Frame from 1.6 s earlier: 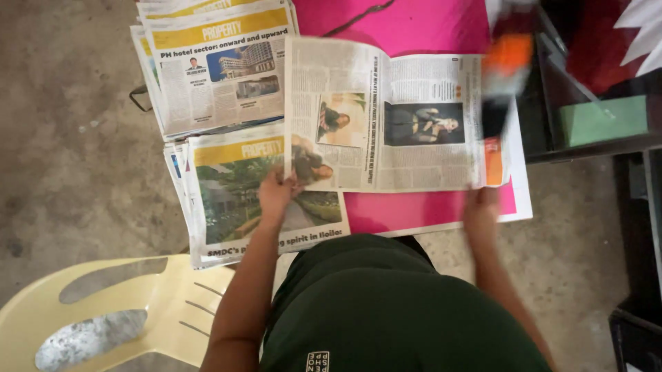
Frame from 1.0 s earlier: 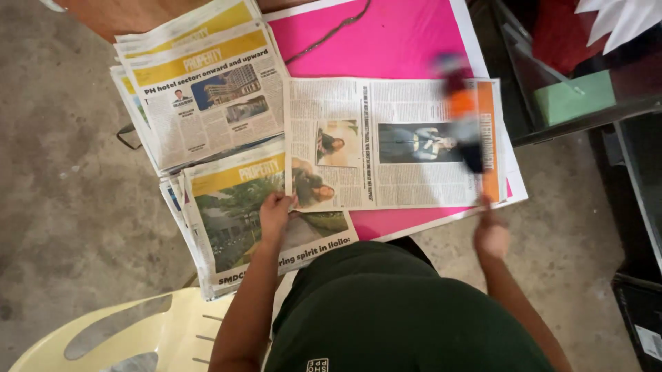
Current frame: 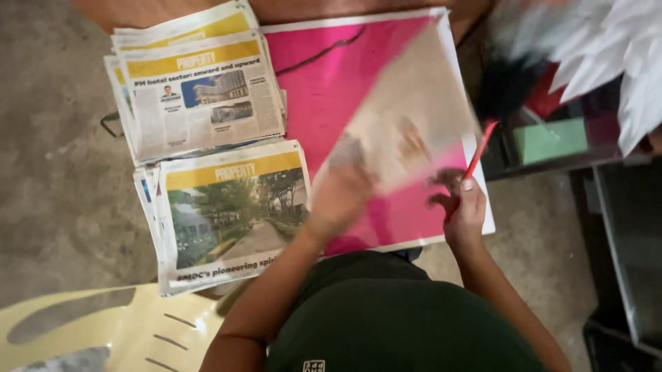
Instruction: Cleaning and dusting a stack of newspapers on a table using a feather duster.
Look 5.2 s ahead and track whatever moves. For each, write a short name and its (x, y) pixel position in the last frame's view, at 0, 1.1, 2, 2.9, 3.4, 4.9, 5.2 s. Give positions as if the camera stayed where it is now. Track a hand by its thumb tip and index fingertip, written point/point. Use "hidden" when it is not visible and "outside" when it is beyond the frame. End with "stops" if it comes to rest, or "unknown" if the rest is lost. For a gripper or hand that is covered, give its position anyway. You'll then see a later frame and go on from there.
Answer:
multicolored feather duster: (512, 67) (445, 99) (562, 117) (291, 182) (489, 122) (418, 164) hidden
Lifestyle newspaper with purple banner: (405, 122) (408, 176) (423, 190) (357, 153) (369, 152) (345, 152) (381, 144)
left hand: (365, 186)/(369, 183) (387, 213)/(380, 182) (300, 145)/(295, 145) (243, 184)/(230, 178) (244, 179)/(249, 180) (272, 159)/(281, 146) (382, 166)/(389, 159)
right hand: (465, 179)/(447, 183) (384, 216)/(407, 218) (485, 200)/(505, 217) (374, 240)/(376, 236) (478, 207)/(479, 197) (459, 258)/(460, 244) (440, 252)/(442, 241)

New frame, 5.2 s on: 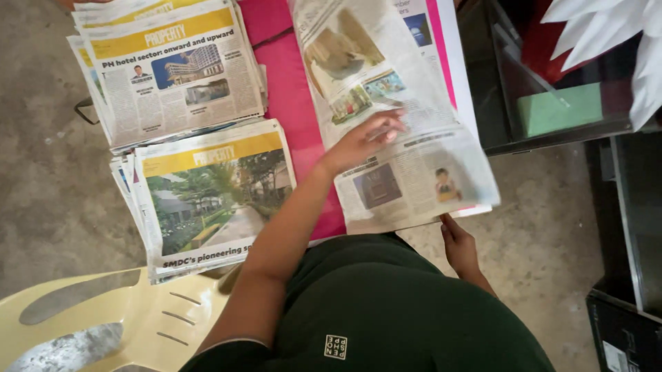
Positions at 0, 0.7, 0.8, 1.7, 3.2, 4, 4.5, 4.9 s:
multicolored feather duster: hidden hidden hidden (512, 98) (478, 113) (268, 198) (442, 98) (363, 122)
Lifestyle newspaper with purple banner: (388, 114) (400, 115) (393, 117) (378, 112) (395, 133) (228, 189) (199, 198) (199, 198)
Property newspaper with 'PH hotel sector' headline: (174, 72) (174, 72) (174, 72) (174, 72) (174, 72) (174, 72) (174, 72) (197, 70)
left hand: (389, 137)/(397, 130) (336, 132)/(314, 126) (336, 130)/(318, 125) (325, 127)/(305, 108) (348, 159)/(341, 156) (200, 249)/(203, 242) (217, 132)/(215, 120) (272, 117)/(268, 101)
right hand: (443, 227)/(445, 216) (436, 232)/(435, 243) (433, 232)/(435, 244) (479, 208)/(481, 198) (483, 214)/(489, 209) (368, 218)/(364, 207) (439, 210)/(443, 198) (406, 217)/(406, 202)

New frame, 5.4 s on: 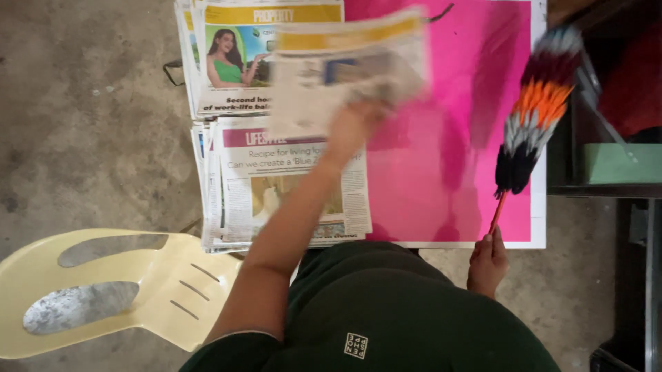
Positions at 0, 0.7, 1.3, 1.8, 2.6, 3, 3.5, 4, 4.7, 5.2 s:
multicolored feather duster: (533, 119) (499, 126) (505, 125) (510, 132) (508, 133) (542, 78) (558, 72) (544, 77) (622, 97) (366, 142)
Property newspaper with 'PH hotel sector' headline: (350, 74) (413, 127) (414, 125) (414, 125) (424, 127) (464, 143) (431, 151) (430, 176) (443, 151) (423, 122)
left hand: (384, 119)/(388, 113) (366, 141)/(357, 120) (359, 139)/(332, 103) (366, 134)/(342, 103) (351, 114)/(352, 104) (410, 169)/(413, 163) (431, 198)/(429, 181) (401, 159)/(393, 141) (354, 157)/(358, 139) (331, 154)/(312, 126)
right hand: (488, 236)/(491, 227) (499, 237)/(500, 220) (505, 230)/(511, 216) (500, 236)/(508, 223) (496, 237)/(505, 227) (473, 198)/(477, 203) (456, 178)/(483, 186) (438, 217)/(474, 211) (512, 203)/(536, 212) (438, 226)/(436, 216)

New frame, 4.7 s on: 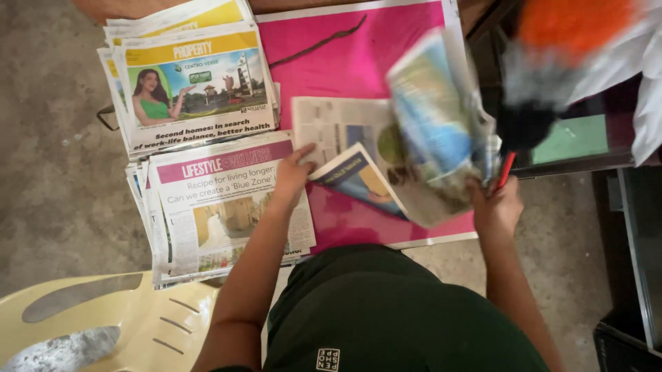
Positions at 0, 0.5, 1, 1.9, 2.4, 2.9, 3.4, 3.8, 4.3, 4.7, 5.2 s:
multicolored feather duster: (548, 67) (325, 148) (495, 117) (517, 49) (527, 50) (439, 99) (309, 181) (501, 85) (380, 87) (384, 81) (500, 140)
Property newspaper with 'PH hotel sector' headline: (398, 145) (374, 120) (364, 127) (395, 155) (379, 152) (381, 108) (374, 106) (366, 115) (376, 127) stops
left hand: (313, 165)/(315, 147) (292, 166)/(269, 142) (276, 150)/(269, 141) (392, 216)/(386, 210) (285, 135)/(286, 126) (236, 173)/(219, 161) (261, 200)/(253, 195) (260, 193)/(251, 186) (276, 198)/(263, 167) (275, 175)/(250, 164) (250, 152)/(246, 161)
right hand: (471, 184)/(494, 189) (408, 219)/(406, 208) (496, 201)/(502, 190) (439, 193)/(467, 203) (462, 180)/(486, 199) (469, 194)/(484, 203) (397, 224)/(400, 222) (490, 179)/(488, 177) (432, 173)/(433, 160) (435, 187)/(438, 184) (496, 243)/(502, 224)

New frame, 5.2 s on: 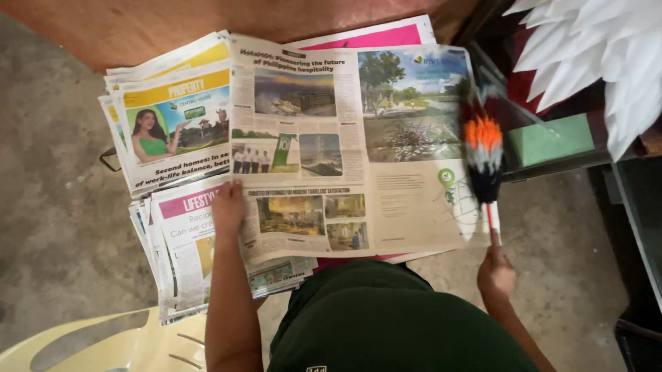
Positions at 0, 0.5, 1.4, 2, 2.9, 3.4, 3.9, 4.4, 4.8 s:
multicolored feather duster: (483, 150) (371, 166) (438, 140) (492, 119) (517, 106) (331, 189) (463, 132) (270, 240) (357, 169)
Property newspaper with 'PH hotel sector' headline: (362, 150) (371, 166) (386, 135) (353, 152) (369, 106) (357, 140) (324, 170) (210, 243) (208, 251)
left hand: (238, 182)/(235, 190) (261, 169)/(267, 162) (335, 163)/(312, 139) (311, 169)/(309, 145) (342, 137)/(350, 132) (329, 199)/(325, 198) (327, 192)/(320, 192) (208, 269)/(208, 270) (212, 281)/(210, 276)
right hand: (490, 253)/(495, 233) (429, 253)/(426, 230) (422, 261)/(411, 255) (479, 230)/(489, 216) (487, 238)/(502, 224) (420, 251)/(416, 235) (470, 233)/(476, 219) (381, 254)/(370, 242) (419, 238)/(414, 224)

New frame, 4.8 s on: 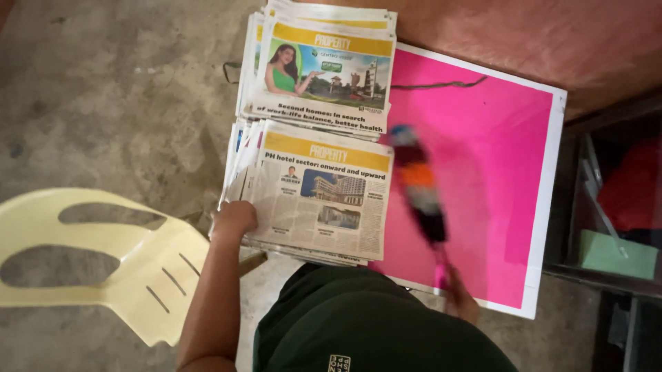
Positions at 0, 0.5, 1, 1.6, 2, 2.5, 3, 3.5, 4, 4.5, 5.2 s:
multicolored feather duster: (420, 188) (444, 207) (447, 209) (540, 210) (425, 189) (455, 193) (476, 196) (610, 203) (614, 250) (478, 228) (546, 243)
Property newspaper with 'PH hotel sector' headline: (319, 193) (350, 188) stops
Property newspaper with woman in green: (326, 77) (326, 77) (334, 75) (429, 125) (445, 188) (426, 186) (427, 184) (480, 154) (465, 167) (453, 162) (470, 174)
left hand: (251, 220)/(249, 214) (357, 136)/(356, 112) (365, 143)/(363, 120) (421, 188)/(423, 184) (403, 221)/(412, 190) (379, 160)/(367, 138) (371, 167)/(369, 139) (390, 121)/(388, 124) (403, 88)/(396, 60) (428, 237)/(451, 214) (424, 290)/(447, 263)
right hand: (448, 279)/(448, 264) (443, 311)/(451, 300) (446, 310)/(453, 301) (472, 308)/(477, 297) (446, 295)/(452, 280) (470, 303)/(477, 287) (470, 299)/(480, 285) (506, 308)/(515, 297) (494, 338)/(511, 332) (467, 328)/(477, 320) (509, 328)/(519, 323)

